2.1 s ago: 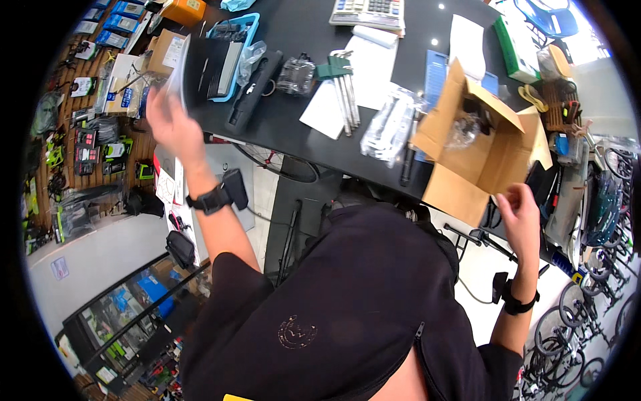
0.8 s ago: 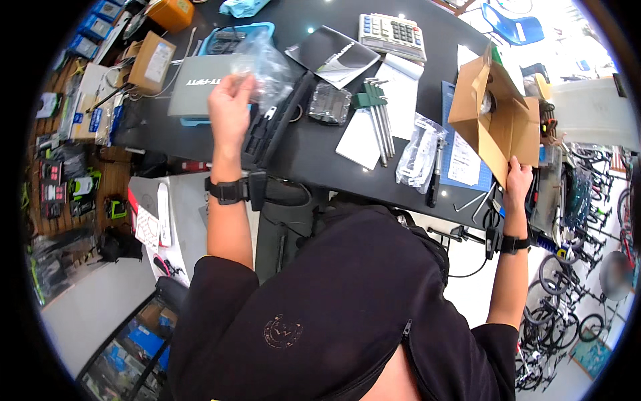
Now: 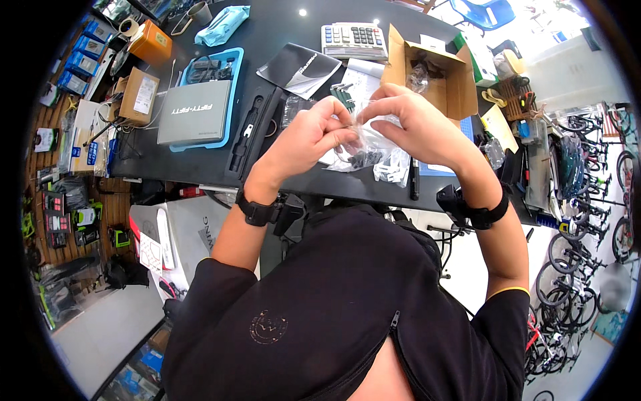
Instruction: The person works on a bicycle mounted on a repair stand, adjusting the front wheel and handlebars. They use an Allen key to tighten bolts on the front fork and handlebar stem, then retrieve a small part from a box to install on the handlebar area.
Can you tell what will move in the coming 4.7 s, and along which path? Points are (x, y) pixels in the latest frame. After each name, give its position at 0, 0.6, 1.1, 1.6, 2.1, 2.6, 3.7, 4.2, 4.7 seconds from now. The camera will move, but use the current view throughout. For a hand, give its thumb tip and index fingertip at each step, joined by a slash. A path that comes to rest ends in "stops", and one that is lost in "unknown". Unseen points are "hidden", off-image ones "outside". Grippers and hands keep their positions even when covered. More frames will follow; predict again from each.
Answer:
clear plastic bag of small parts: (359, 145) (359, 149) (359, 154) (412, 145) (458, 158) (459, 153) (498, 158) (493, 159) (493, 165)
thin black zip tie: hidden hidden hidden hidden hidden hidden (507, 145) (487, 202) (454, 245)
left hand: (352, 132)/(345, 128) (350, 130)/(344, 126) (359, 135)/(354, 127) (414, 129)/(413, 124) (469, 150)/(466, 147) (470, 150)/(470, 144) (505, 161)/(499, 155) (485, 205)/(477, 198) (399, 280)/(380, 286)
right hand: (373, 124)/(366, 119) (366, 138)/(362, 128) (375, 138)/(372, 132) (427, 131)/(425, 127) (484, 154)/(481, 149) (482, 151)/(478, 143) (515, 143)/(515, 140) (488, 202)/(480, 191) (457, 243)/(460, 241)

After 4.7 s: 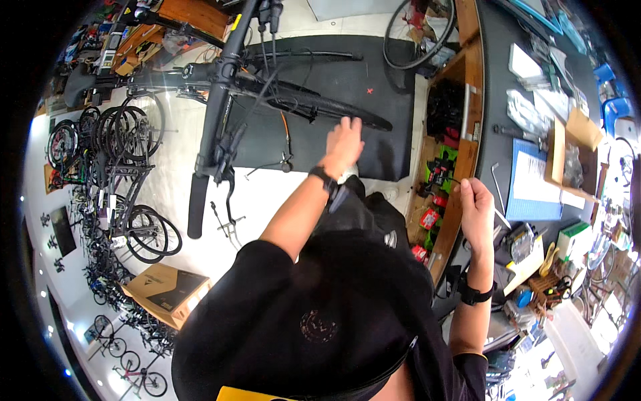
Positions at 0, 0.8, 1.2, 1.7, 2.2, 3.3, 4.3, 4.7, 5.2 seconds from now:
thin black zip tie: (456, 180) (390, 113) (372, 110) (322, 116) (285, 102) (289, 101) (291, 89) (307, 97) (293, 97)
black bicycle: (222, 78) (197, 95) (194, 101) (206, 110) (219, 101) (220, 94) (224, 91) stops
left hand: (362, 140)/(355, 115) (310, 162)/(302, 153) (293, 128)/(294, 130) (280, 117)/(285, 115) (292, 110)/(290, 106) (293, 108)/(291, 98) (268, 111)/(277, 112) (271, 109)/(283, 114) (274, 109)/(281, 115)
right hand: (463, 181)/(458, 191) (397, 118)/(392, 118) (374, 110)/(369, 112) (326, 115)/(323, 114) (298, 104)/(287, 103) (300, 101)/(291, 99) (300, 90)/(298, 83) (315, 90)/(316, 96) (302, 95)/(300, 93)

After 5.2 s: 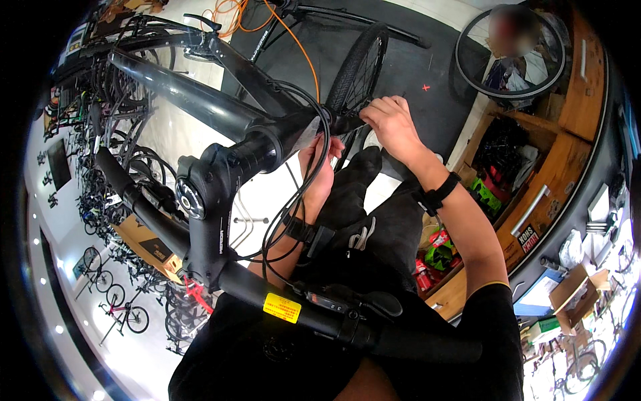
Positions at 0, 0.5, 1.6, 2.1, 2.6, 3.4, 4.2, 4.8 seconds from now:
thin black zip tie: (357, 122) (349, 135) (352, 129) (349, 131) (348, 132) (357, 118) (375, 119) (370, 120)
left hand: (327, 134)/(335, 144) (327, 135)/(336, 143) (327, 134)/(337, 143) (326, 134)/(336, 144) (327, 135)/(336, 147) (370, 143)/(376, 126) (361, 118)/(368, 117) (360, 121)/(367, 118)
right hand: (367, 120)/(367, 117) (360, 132)/(357, 127) (365, 115)/(362, 107) (354, 122)/(349, 109) (347, 106)/(345, 114) (358, 99)/(358, 102) (383, 112)/(382, 116) (368, 110)/(366, 115)

